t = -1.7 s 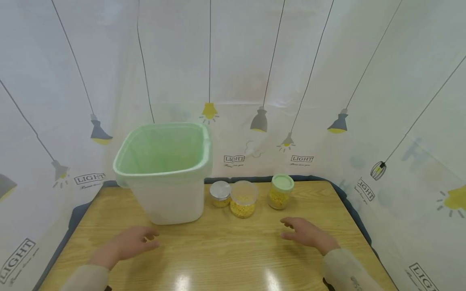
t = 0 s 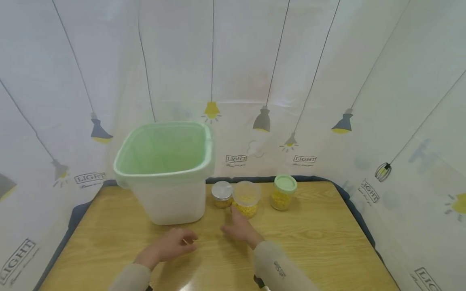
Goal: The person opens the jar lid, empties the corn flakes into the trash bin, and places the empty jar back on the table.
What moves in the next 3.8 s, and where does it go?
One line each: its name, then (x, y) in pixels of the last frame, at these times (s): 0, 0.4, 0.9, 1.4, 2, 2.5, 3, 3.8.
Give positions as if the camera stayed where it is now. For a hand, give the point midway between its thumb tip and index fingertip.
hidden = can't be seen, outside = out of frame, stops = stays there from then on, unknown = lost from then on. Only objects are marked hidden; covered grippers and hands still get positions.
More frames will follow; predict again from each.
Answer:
small clear jar of corn flakes: (223, 200) (223, 200) (222, 199) (222, 199) (219, 207) (221, 223) (227, 233) (231, 241)
silver metal jar lid: (222, 189) (222, 189) (222, 189) (222, 189) (218, 197) (219, 214) (225, 224) (229, 234)
left hand: (200, 237) (200, 237) (201, 238) (201, 238) (200, 238) (201, 228) (215, 221) (232, 229)
right hand: (228, 212) (229, 206) (227, 196) (224, 192) (220, 199) (221, 214) (223, 225) (227, 231)

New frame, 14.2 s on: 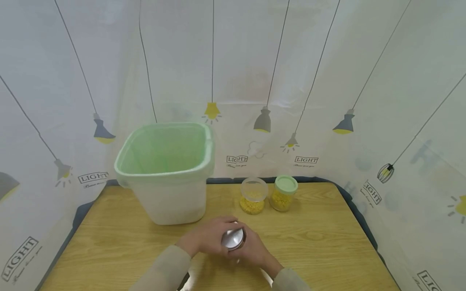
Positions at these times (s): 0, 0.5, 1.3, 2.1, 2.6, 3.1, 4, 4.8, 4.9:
silver metal jar lid: (232, 238) (233, 232) (233, 234) (234, 233) (234, 227) (232, 224) (211, 222) (185, 230) (182, 231)
left hand: (239, 234) (239, 227) (239, 232) (239, 229) (239, 225) (237, 221) (217, 219) (197, 225) (194, 226)

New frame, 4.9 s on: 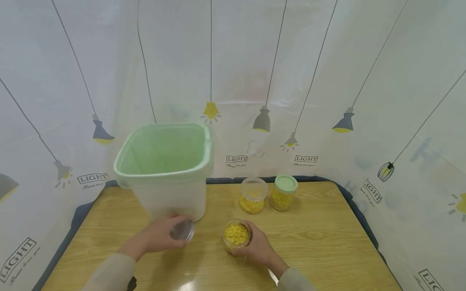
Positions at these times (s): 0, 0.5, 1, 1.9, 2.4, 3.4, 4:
silver metal jar lid: (182, 231) (172, 236) (170, 239) (157, 246) (148, 247) (151, 248) (147, 248)
left hand: (193, 226) (183, 230) (181, 232) (166, 237) (155, 242) (154, 242) (149, 231)

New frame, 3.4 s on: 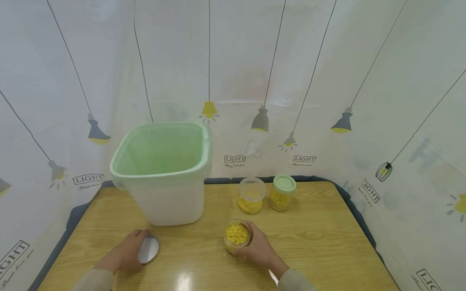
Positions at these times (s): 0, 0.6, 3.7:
small clear jar of corn flakes: (237, 236) (240, 232) (215, 134)
left hand: (151, 244) (146, 232) unknown
right hand: (236, 230) (239, 226) (220, 137)

